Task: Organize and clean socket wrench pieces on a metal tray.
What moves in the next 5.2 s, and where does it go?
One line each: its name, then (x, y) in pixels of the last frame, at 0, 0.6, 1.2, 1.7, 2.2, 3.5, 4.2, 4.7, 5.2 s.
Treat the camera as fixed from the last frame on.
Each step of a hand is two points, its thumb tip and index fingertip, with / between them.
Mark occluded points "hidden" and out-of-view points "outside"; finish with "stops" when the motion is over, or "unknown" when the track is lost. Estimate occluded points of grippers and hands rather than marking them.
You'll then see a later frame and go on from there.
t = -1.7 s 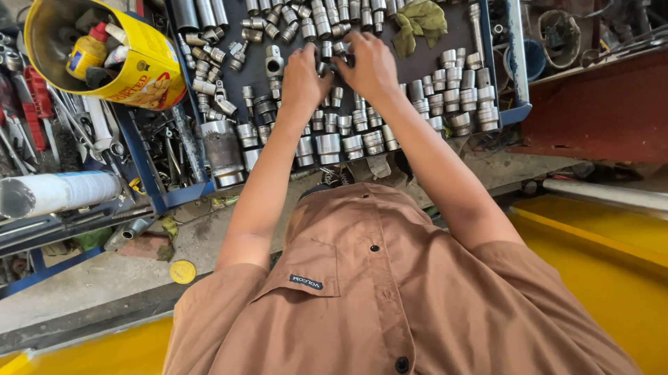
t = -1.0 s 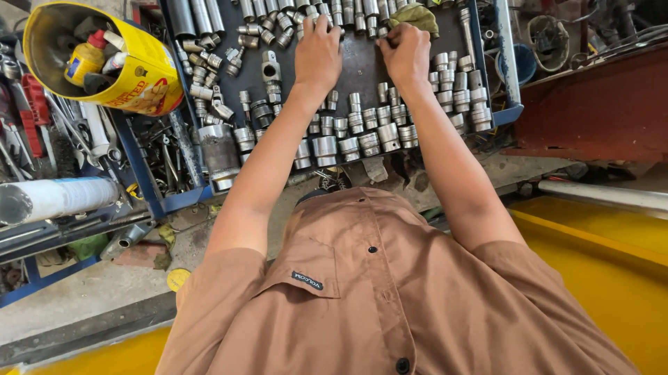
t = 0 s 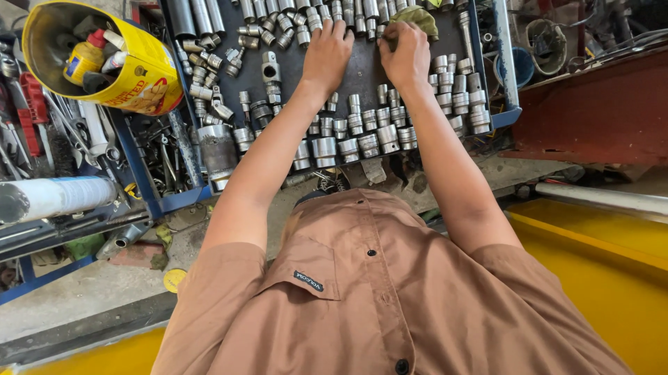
short chrome socket: hidden (329, 51) (334, 45) (344, 40) hidden (328, 62) (333, 58) stops
small dark bit socket: hidden hidden hidden (359, 61) (329, 75) (348, 79) (353, 80) (366, 57) (367, 55)
left hand: (337, 51)/(346, 35) (329, 68)/(321, 56) (324, 60)/(325, 37) (349, 40)/(333, 46) (301, 44)/(296, 52) (336, 75)/(323, 62) (329, 69)/(326, 63) (334, 64)/(325, 61) (327, 66)/(322, 64)
right hand: (380, 40)/(386, 33) (344, 53)/(355, 49) (349, 51)/(361, 50) (353, 59)/(355, 52) (315, 88)/(330, 74) (353, 90)/(352, 74) (352, 85)/(353, 73) (366, 64)/(361, 49) (360, 57)/(361, 47)

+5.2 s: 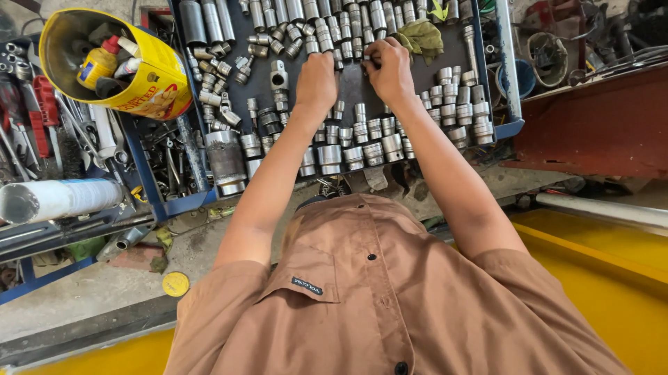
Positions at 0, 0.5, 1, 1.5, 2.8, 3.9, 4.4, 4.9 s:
stubby chrome socket: hidden hidden hidden (344, 115) (323, 63) (313, 79) (313, 88) (316, 46)
round chrome socket: hidden hidden hidden hidden (267, 58) hidden (302, 57) (301, 50)
left hand: (333, 71)/(328, 69) (290, 49)/(278, 43) (298, 52)/(289, 45) (345, 117)/(343, 114) (283, 50)/(279, 50) (293, 46)/(283, 35) (298, 79)/(298, 50) (297, 50)/(289, 44)
right hand: (366, 62)/(367, 53) (370, 61)/(374, 52) (382, 68)/(388, 59) (344, 128)/(340, 103) (308, 67)/(321, 65) (309, 84)/(314, 70) (309, 97)/(308, 70) (314, 58)/(319, 37)

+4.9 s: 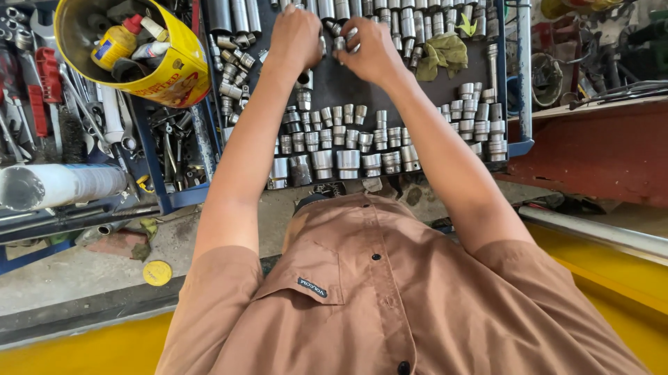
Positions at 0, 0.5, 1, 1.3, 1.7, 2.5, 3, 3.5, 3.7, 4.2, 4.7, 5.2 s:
stubby chrome socket: (340, 44) (328, 30) (328, 33) hidden hidden hidden hidden hidden hidden hidden hidden hidden
small steel socket: hidden hidden hidden hidden hidden (323, 26) (324, 27) (330, 30) (330, 33) (334, 16) (338, 26) (338, 26)
left hand: (318, 45)/(310, 38) (313, 50)/(317, 31) (313, 53)/(309, 32) (316, 57)/(314, 32) (319, 55)/(315, 30) (312, 59)/(312, 41) (316, 60)/(311, 39) (313, 59)/(311, 39) (313, 57)/(310, 38) (327, 59)/(316, 31) (326, 57)/(323, 46) (330, 60)/(320, 51)
right hand: (337, 56)/(345, 35) (321, 32)/(332, 24) (323, 35)/(331, 28) (338, 26)/(340, 19) (322, 25)/(332, 17) (320, 34)/(320, 19) (324, 30)/(330, 25) (326, 36)/(321, 27) (326, 40)/(321, 28) (330, 27)/(333, 11) (335, 34)/(326, 24) (334, 36)/(330, 25)

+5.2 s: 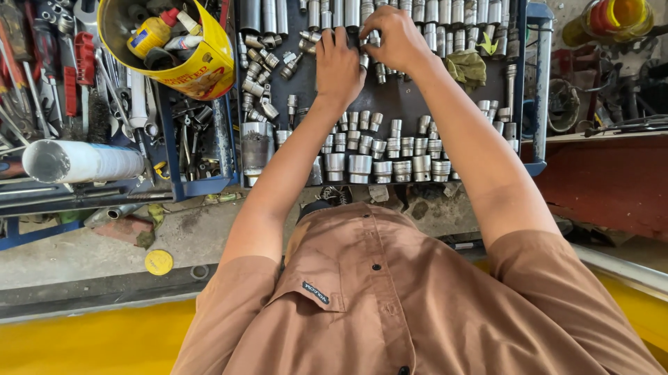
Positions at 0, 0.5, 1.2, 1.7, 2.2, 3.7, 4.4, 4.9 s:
slim chrome bit socket: (364, 61) (349, 57) (350, 52) (348, 49) (346, 47) hidden hidden hidden
left hand: (360, 70)/(351, 61) (341, 68)/(341, 50) (340, 57)/(344, 49) (337, 57)/(341, 49) (335, 45)/(339, 42) (316, 46)/(311, 30) (309, 58)/(308, 40) (321, 70)/(310, 37)
right hand: (368, 47)/(365, 37) (369, 48)/(366, 39) (356, 65)/(363, 52) (350, 66)/(354, 51) (357, 57)/(358, 49) (335, 42)/(329, 34) (334, 33)/(341, 32) (349, 61)/(348, 38)

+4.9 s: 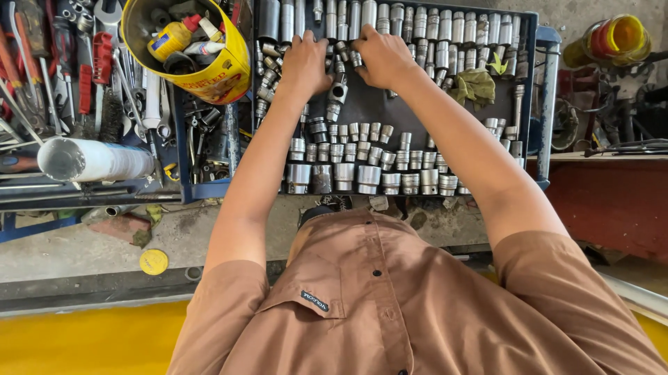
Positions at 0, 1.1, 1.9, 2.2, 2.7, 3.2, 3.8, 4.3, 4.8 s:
steel bit socket: (355, 57) (343, 56) (329, 44) (329, 43) (326, 53) stops
left hand: (330, 79)/(320, 47) (329, 71)/(323, 44) (324, 65)/(316, 56) (328, 66)/(317, 57) (321, 70)/(319, 55) (314, 46)/(308, 39) (311, 48)/(306, 43) (309, 65)/(311, 45) (306, 63)/(311, 43)
right hand: (358, 72)/(358, 49) (352, 68)/(338, 47) (348, 69)/(344, 54) (340, 45)/(352, 37) (329, 53)/(338, 41) (329, 63)/(327, 35) (329, 68)/(325, 42) (331, 56)/(329, 39) (327, 72)/(322, 32)

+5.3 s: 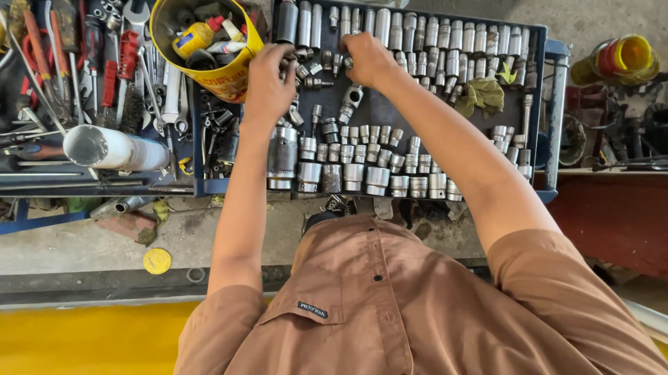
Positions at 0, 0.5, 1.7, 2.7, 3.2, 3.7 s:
chrome adapter with cross hole: (353, 97) hidden (335, 99) (319, 92) stops
left hand: (294, 63)/(292, 48) (293, 107)/(288, 94) (322, 144)/(322, 122) (370, 160)/(368, 139) (394, 181)/(394, 164) (398, 176)/(400, 161)
right hand: (349, 72)/(347, 48) (325, 91)/(324, 76) (330, 112)/(336, 90) (493, 150)/(511, 141) (474, 111)/(487, 108) (487, 113)/(499, 106)

